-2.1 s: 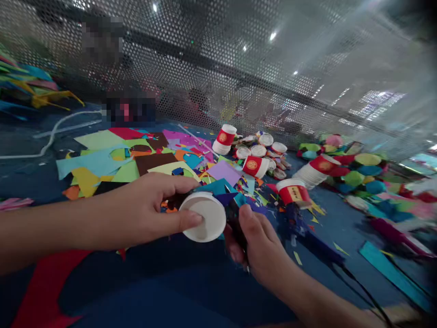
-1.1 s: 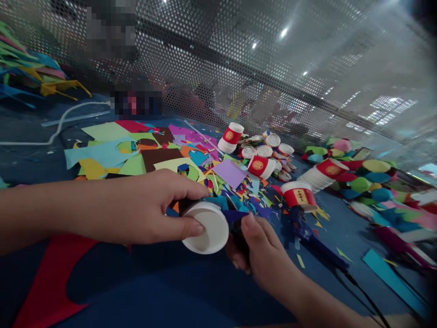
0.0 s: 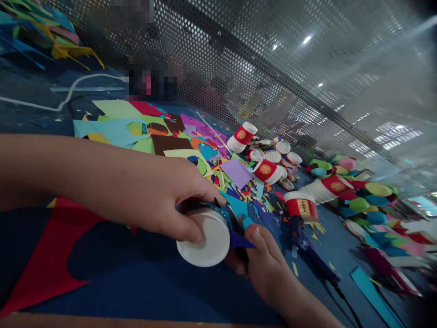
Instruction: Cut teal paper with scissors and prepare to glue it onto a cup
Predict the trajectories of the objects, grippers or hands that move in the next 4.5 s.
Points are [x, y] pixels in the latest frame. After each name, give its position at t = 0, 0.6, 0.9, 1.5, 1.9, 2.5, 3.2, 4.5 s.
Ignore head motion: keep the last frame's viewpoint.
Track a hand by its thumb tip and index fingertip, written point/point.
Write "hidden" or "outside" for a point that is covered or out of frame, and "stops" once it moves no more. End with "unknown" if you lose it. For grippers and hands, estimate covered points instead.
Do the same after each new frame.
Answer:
short paper cup with teal cover: hidden [201, 243] [201, 244] [196, 245] [198, 241] [204, 213] [226, 190] [225, 197]
scissors: [236, 232] [232, 231] [229, 227] [229, 237] [228, 234] [241, 207] [249, 207] [250, 208]
right hand: [243, 219]/[242, 252] [233, 224]/[236, 257] [231, 222]/[239, 254] [227, 224]/[232, 261] [226, 221]/[233, 257] [210, 228]/[228, 215] [258, 192]/[237, 216] [250, 193]/[237, 220]

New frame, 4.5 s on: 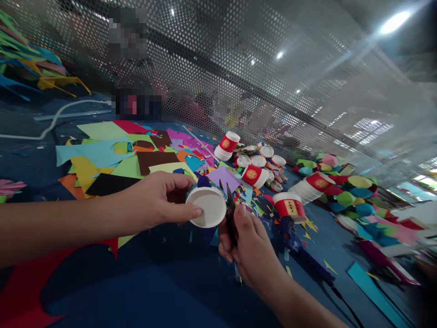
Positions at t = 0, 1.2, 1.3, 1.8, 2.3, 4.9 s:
short paper cup with teal cover: [206, 206] [201, 199] [198, 189] [200, 161] [198, 181] [163, 299]
scissors: [231, 214] [239, 202] [243, 190] hidden hidden hidden
left hand: [206, 219]/[198, 207] [204, 201]/[201, 182] [202, 193]/[196, 172] [203, 162]/[194, 154] [202, 190]/[199, 185] [122, 312]/[136, 243]
right hand: [228, 200]/[221, 228] [235, 192]/[229, 211] [233, 195]/[234, 202] [211, 193]/[210, 192] [207, 195]/[207, 195] [202, 322]/[190, 297]

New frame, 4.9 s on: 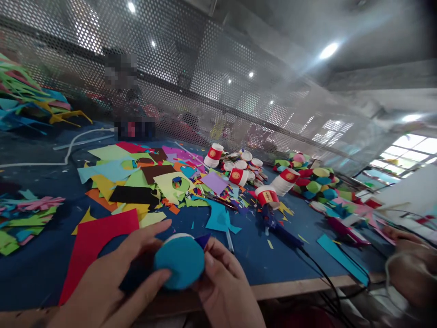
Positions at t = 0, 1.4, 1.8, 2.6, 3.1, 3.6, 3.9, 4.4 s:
short paper cup with teal cover: [180, 261] [193, 249] stops
scissors: hidden hidden [246, 224] [246, 224] [233, 201] [208, 156] [211, 157] [202, 159]
teal paper sheet: [218, 217] [223, 205] [217, 199] [206, 164] [201, 145] [183, 123] [193, 119] [201, 130]
right hand: [206, 254]/[198, 251] [229, 205]/[226, 209] [221, 179]/[218, 187] [243, 214]/[240, 216] [247, 175]/[239, 178] [214, 156]/[207, 174] [218, 162]/[206, 176] [219, 166]/[205, 184]

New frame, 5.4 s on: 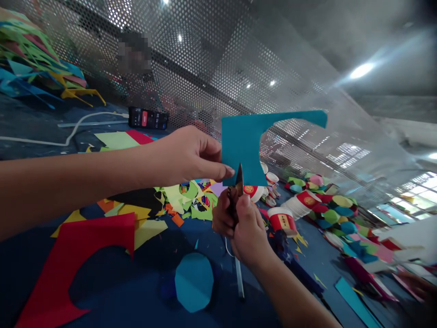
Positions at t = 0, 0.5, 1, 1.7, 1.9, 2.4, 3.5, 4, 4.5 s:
scissors: hidden hidden hidden hidden hidden [223, 193] [225, 191] [227, 190] [234, 187]
teal paper sheet: [244, 146] [243, 147] [241, 147] [242, 148] [241, 149] [243, 150] [248, 169] [251, 172] [252, 172]
left hand: [232, 173]/[202, 173] [233, 176]/[201, 177] [233, 175]/[206, 178] [232, 177]/[205, 179] [230, 177]/[206, 178] [229, 179]/[206, 183] [228, 198]/[215, 205] [230, 200]/[206, 205] [229, 199]/[214, 206]
right hand: [242, 190]/[224, 210] [243, 190]/[224, 211] [240, 188]/[222, 209] [237, 191]/[223, 214] [236, 191]/[224, 215] [232, 190]/[223, 215] [234, 190]/[225, 222] [232, 189]/[226, 213] [226, 188]/[229, 213]

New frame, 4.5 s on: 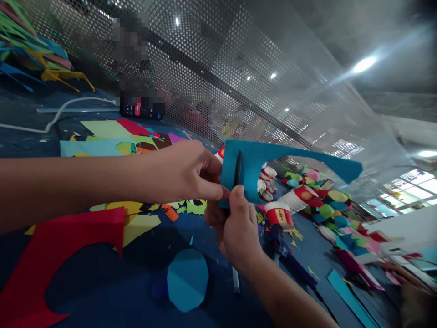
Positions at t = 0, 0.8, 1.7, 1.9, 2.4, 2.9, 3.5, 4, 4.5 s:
scissors: [237, 179] [238, 178] [240, 180] [242, 177] [250, 177] [243, 176] [212, 192] [223, 208] [223, 208]
teal paper sheet: [253, 164] [253, 164] [253, 180] hidden hidden hidden hidden hidden hidden
teal paper strip: hidden hidden [230, 180] [222, 174] [213, 178] [199, 219] [189, 232] stops
blue glue gun: [290, 261] [290, 261] [290, 261] [290, 261] [290, 261] [290, 261] [290, 261] [290, 261] [280, 246]
left hand: [227, 194]/[210, 201] [220, 203]/[208, 211] [222, 206]/[213, 214] [223, 200]/[213, 203] [212, 190]/[198, 208] [169, 215]/[178, 210] [166, 213]/[171, 210] [167, 214]/[167, 210] [181, 206]/[179, 200]
right hand: [224, 182]/[226, 209] [231, 182]/[218, 199] [234, 179]/[223, 192] [246, 169]/[230, 192] [241, 173]/[236, 191] [218, 186]/[229, 186] [210, 195]/[220, 191] [310, 255]/[311, 247] [275, 249]/[278, 237]

